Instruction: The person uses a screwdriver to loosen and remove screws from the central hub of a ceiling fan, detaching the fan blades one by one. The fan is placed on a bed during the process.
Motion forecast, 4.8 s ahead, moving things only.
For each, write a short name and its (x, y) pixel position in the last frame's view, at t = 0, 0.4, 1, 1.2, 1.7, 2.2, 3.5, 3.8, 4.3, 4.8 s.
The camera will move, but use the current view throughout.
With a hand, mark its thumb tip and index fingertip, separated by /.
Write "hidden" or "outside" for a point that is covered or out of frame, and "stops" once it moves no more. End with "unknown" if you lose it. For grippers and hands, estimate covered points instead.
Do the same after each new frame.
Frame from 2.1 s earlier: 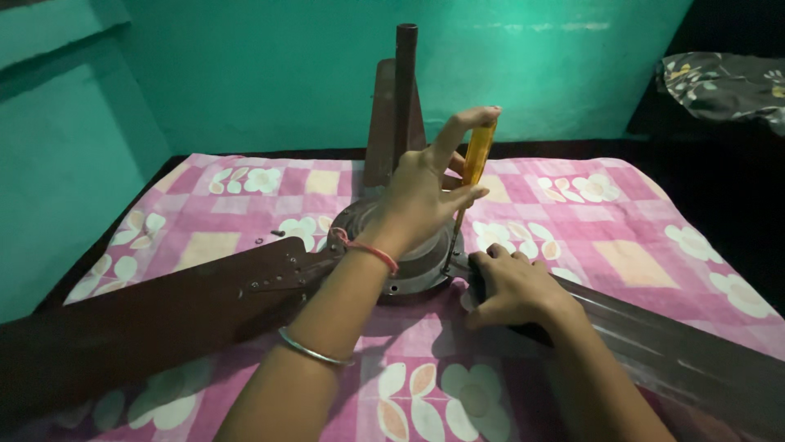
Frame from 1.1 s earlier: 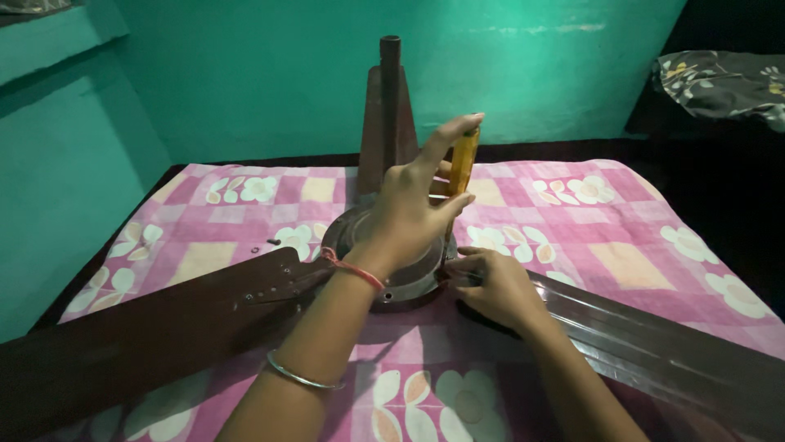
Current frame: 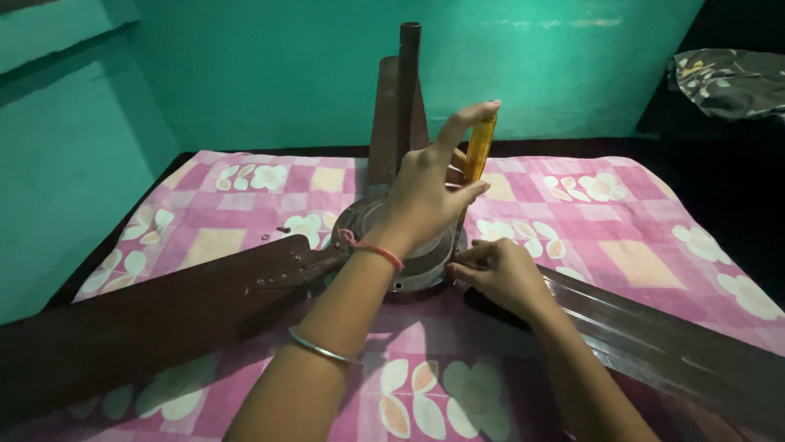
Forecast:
yellow-handled screwdriver: (475, 160) (475, 158) (478, 159) (475, 158) (480, 159) (482, 153) (484, 153) (490, 156) (491, 156) (482, 153)
left hand: (491, 187)/(491, 105) (495, 186)/(488, 106) (506, 169)/(501, 105) (490, 163)/(498, 101) (500, 159)/(505, 100) (502, 147)/(512, 94) (504, 148)/(513, 92) (514, 157)/(513, 104) (512, 158)/(515, 108) (512, 159)/(501, 101)

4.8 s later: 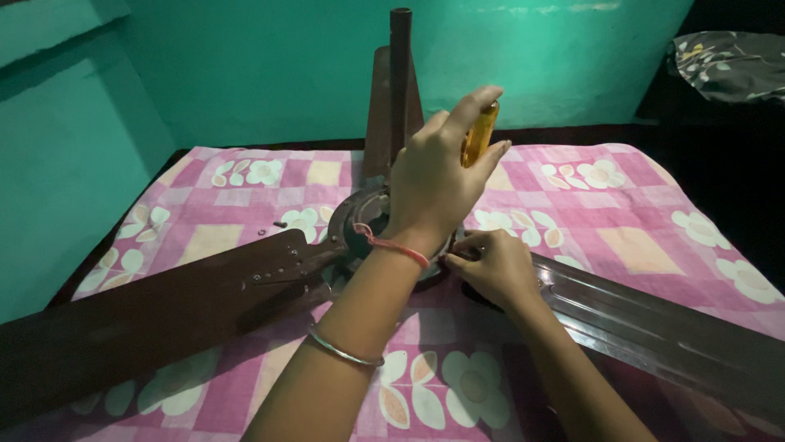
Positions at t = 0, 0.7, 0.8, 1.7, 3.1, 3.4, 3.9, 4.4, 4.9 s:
yellow-handled screwdriver: (476, 142) (480, 141) (481, 142) (481, 143) (494, 137) (496, 148) (489, 144) (482, 141) (475, 142)
left hand: (507, 148)/(494, 89) (500, 135)/(509, 77) (504, 139)/(507, 83) (500, 137)/(509, 81) (501, 148)/(512, 80) (523, 149)/(517, 88) (512, 148)/(505, 89) (496, 147)/(493, 83) (499, 150)/(487, 84)

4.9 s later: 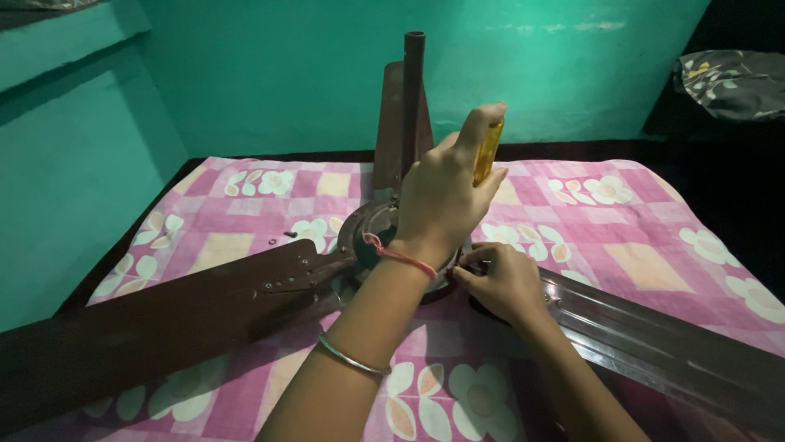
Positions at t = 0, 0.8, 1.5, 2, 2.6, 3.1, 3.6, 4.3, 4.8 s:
left hand: (507, 167)/(497, 105) (493, 171)/(483, 101) (493, 164)/(502, 104) (502, 153)/(505, 103) (505, 157)/(504, 105) (503, 157)/(501, 102) (492, 160)/(495, 102) (502, 155)/(499, 97) (506, 156)/(490, 100)

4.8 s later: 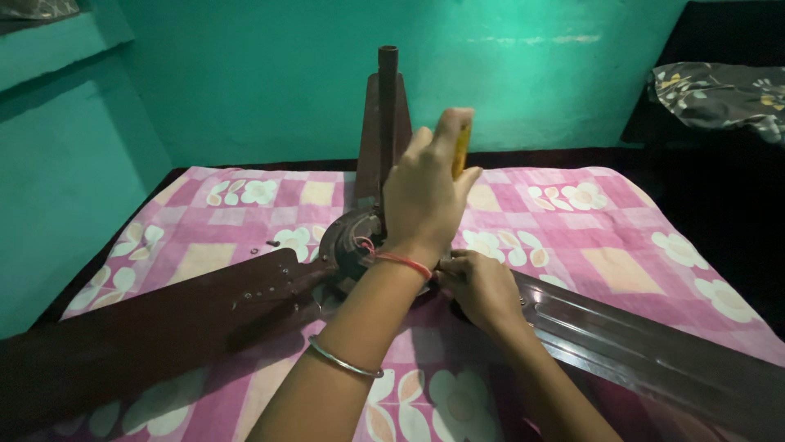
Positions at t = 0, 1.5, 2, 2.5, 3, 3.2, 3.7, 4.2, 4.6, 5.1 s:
yellow-handled screwdriver: (460, 157) hidden (475, 164) (462, 168) (465, 166) (459, 168) (453, 165) (462, 169) (463, 165) (467, 161)
left hand: (480, 168)/(463, 114) (484, 155)/(462, 117) (493, 174)/(487, 118) (476, 183)/(466, 123) (474, 181)/(470, 121) (468, 179)/(465, 116) (466, 178)/(465, 110) (488, 179)/(470, 120) (482, 176)/(471, 118) (482, 166)/(474, 118)

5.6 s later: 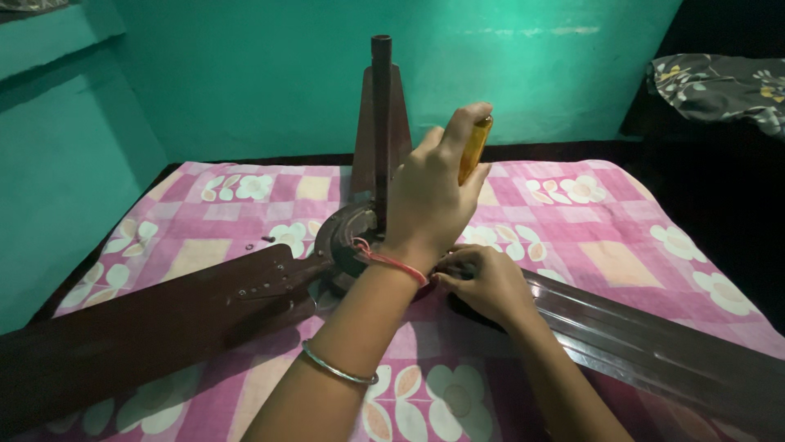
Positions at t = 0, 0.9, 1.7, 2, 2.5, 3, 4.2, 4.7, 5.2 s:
yellow-handled screwdriver: (472, 157) (439, 156) (437, 258) (432, 261) (334, 212) (246, 209) (261, 160) (356, 158) (444, 165)
brown metal fan blade: (648, 349) (646, 348) (644, 355) (643, 355) (569, 316) (569, 316) (569, 316) (569, 316) (646, 337)
left hand: (489, 164)/(483, 106) (460, 161)/(428, 95) (429, 272)/(430, 261) (421, 278)/(427, 258) (329, 222)/(334, 206) (232, 221)/(238, 215) (273, 174)/(255, 135) (373, 166)/(341, 91) (456, 177)/(448, 110)
right hand: (439, 280)/(442, 265) (440, 281)/(438, 261) (445, 282)/(444, 263) (444, 283)/(445, 259) (399, 278)/(391, 266) (269, 261)/(276, 232) (302, 266)/(308, 239) (415, 256)/(415, 244) (436, 269)/(457, 252)

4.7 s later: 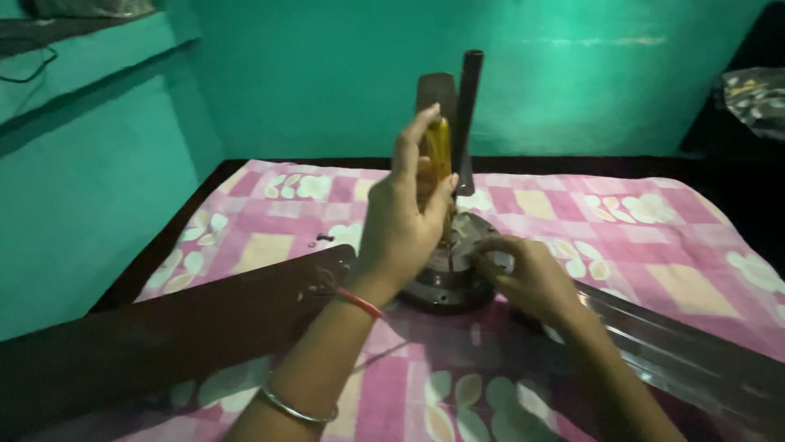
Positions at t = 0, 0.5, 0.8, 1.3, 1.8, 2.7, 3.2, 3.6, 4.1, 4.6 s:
yellow-handled screwdriver: (442, 172) (524, 180) (530, 168) (531, 162) (520, 158) (543, 161) (541, 161) (538, 161) (551, 157) (542, 161)
brown metal fan blade: (689, 367) (744, 368) (737, 369) (734, 366) (737, 367) (742, 367) (749, 363) (736, 282) (725, 259) (701, 253)
left hand: (455, 179)/(434, 108) (533, 192)/(536, 128) (537, 189)/(540, 120) (536, 186)/(542, 114) (527, 177)/(526, 109) (560, 181)/(563, 113) (557, 180)/(558, 116) (554, 181)/(552, 116) (560, 179)/(564, 118) (548, 179)/(558, 112)
right hand: (477, 268)/(476, 255) (495, 281)/(515, 265) (485, 289)/(515, 260) (484, 290)/(514, 262) (487, 322)/(515, 256) (497, 323)/(515, 271) (537, 354)/(517, 262) (557, 325)/(514, 258) (593, 231)/(597, 221) (638, 263)/(701, 277)

